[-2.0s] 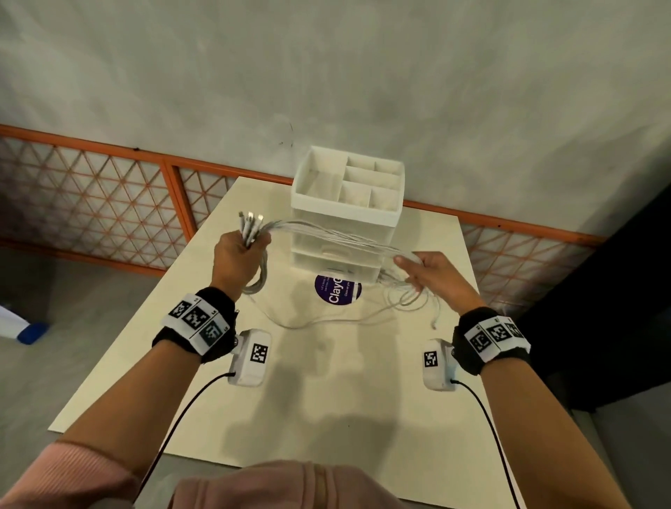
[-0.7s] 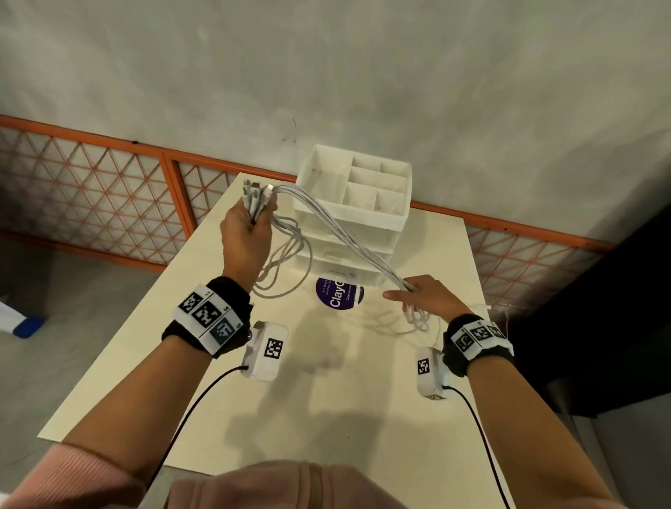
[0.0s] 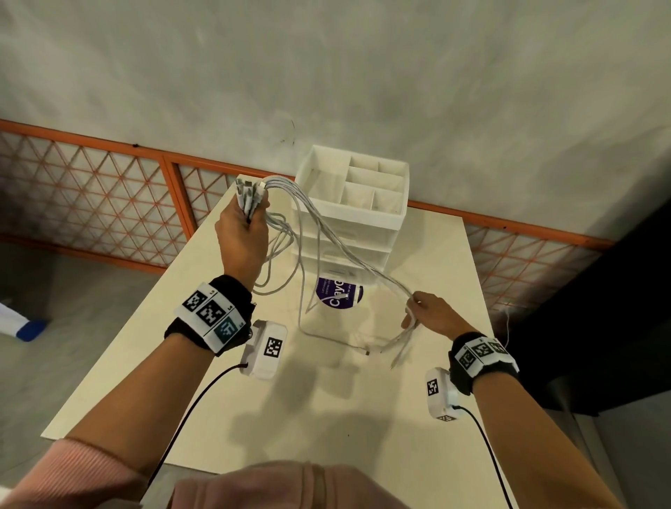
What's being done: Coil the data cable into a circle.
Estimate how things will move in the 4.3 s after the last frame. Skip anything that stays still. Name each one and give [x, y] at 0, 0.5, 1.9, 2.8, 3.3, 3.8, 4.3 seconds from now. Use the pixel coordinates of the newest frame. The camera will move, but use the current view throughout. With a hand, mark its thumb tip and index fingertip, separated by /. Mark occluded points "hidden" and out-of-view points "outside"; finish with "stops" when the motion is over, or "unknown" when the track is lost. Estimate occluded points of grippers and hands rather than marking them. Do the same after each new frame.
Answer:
white data cable bundle: [304, 208] [304, 207] [316, 278] [340, 249] [327, 249] [303, 253] [276, 256]
left hand: [260, 193]/[266, 201] [260, 192]/[265, 198] [289, 260]/[286, 264] [300, 217]/[295, 248] [329, 247]/[340, 267] [290, 217]/[297, 231] [259, 201]/[271, 217]
right hand: [405, 304]/[407, 315] [424, 341]/[424, 330] [318, 265]/[331, 283] [348, 246]/[351, 285] [331, 238]/[335, 279] [302, 268]/[316, 285] [300, 285]/[287, 278]

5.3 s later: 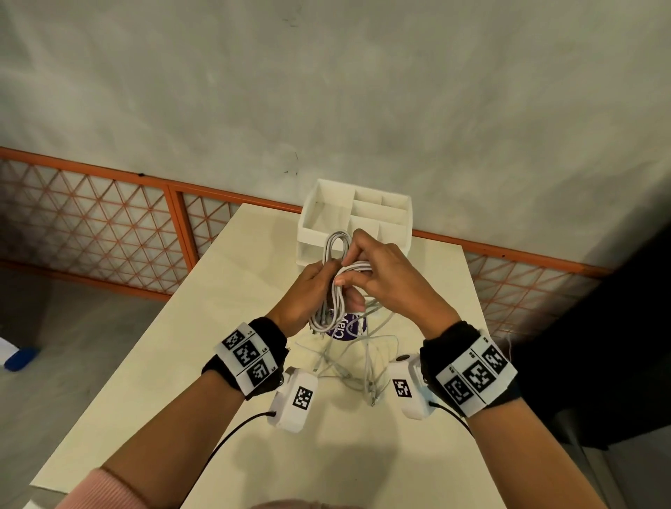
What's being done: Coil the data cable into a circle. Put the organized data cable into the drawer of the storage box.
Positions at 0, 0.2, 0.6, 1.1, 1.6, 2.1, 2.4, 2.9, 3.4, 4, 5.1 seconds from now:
white data cable bundle: [333, 292] [333, 294] [333, 297] [356, 307] [340, 277] [338, 287] [333, 290] [308, 267] [297, 270] [294, 273] [335, 295]
left hand: [339, 260]/[363, 284] [342, 263]/[348, 291] [343, 266]/[334, 306] [373, 301]/[353, 330] [345, 270]/[335, 298] [354, 274]/[350, 303] [347, 278]/[346, 304] [317, 251]/[330, 271] [299, 245]/[310, 261] [287, 238]/[291, 250] [359, 275]/[350, 310]
right hand: [336, 275]/[348, 264] [335, 278]/[348, 264] [353, 273]/[364, 295] [347, 270]/[365, 263] [381, 248]/[373, 289] [350, 258]/[337, 267] [338, 259]/[353, 263] [328, 295]/[334, 284] [318, 299]/[303, 279] [335, 324]/[326, 307] [343, 312]/[363, 269]

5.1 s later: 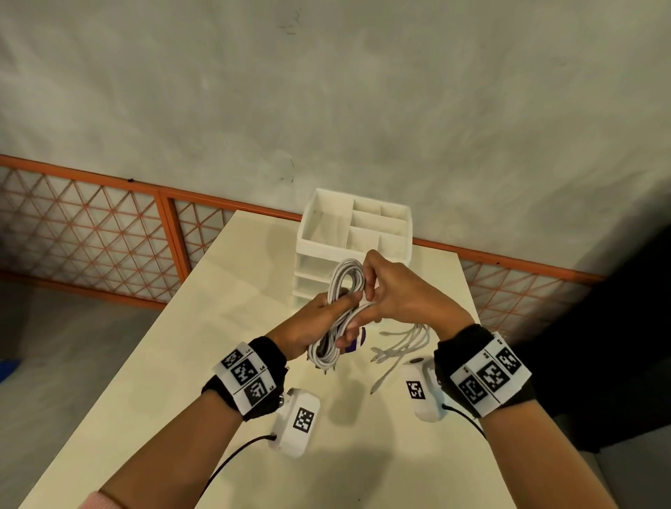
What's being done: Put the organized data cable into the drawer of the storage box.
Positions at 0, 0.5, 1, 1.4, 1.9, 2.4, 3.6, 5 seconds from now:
white data cable bundle: [339, 313] [341, 330] [358, 336] [362, 338] [352, 317] [342, 322] [349, 305] [347, 334]
left hand: [363, 292]/[355, 329] [350, 288]/[352, 337] [353, 288]/[368, 349] [374, 325]/[365, 352] [361, 293]/[362, 327] [365, 304]/[371, 325] [365, 293]/[378, 305] [351, 282]/[344, 300]
right hand: [347, 330]/[367, 285] [362, 299]/[379, 324] [367, 292]/[375, 280] [361, 278]/[378, 282] [384, 279]/[381, 292] [364, 300]/[364, 291] [352, 299]/[353, 287] [342, 364]/[355, 360]

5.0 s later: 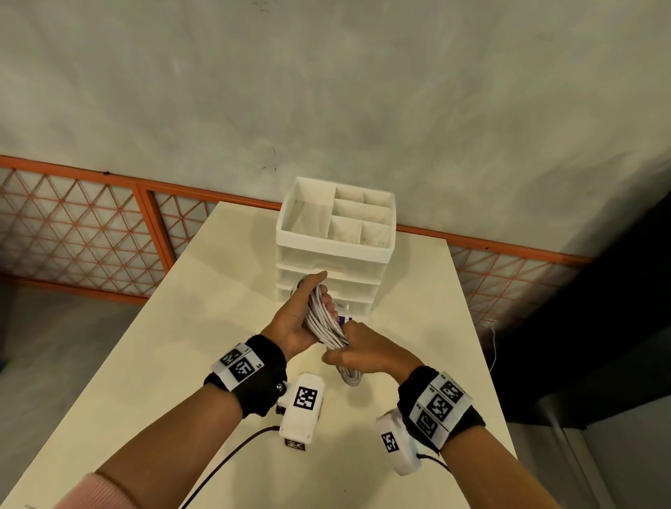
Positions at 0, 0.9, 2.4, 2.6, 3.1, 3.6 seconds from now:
white data cable bundle: [327, 327] [337, 341] [314, 288] [319, 291] [330, 289] [338, 290]
translucent plastic drawer: [335, 289] [335, 289] [310, 305] [312, 309] [314, 307] [314, 302]
left hand: [330, 274]/[323, 293] [331, 288]/[317, 302] [311, 307]/[326, 318] [313, 308]/[327, 318] [314, 309]/[327, 319] [316, 306]/[332, 315]
right hand: [323, 358]/[337, 354] [325, 358]/[339, 340] [322, 303]/[328, 295] [326, 307]/[329, 302] [325, 296]/[342, 292] [322, 305]/[348, 284]

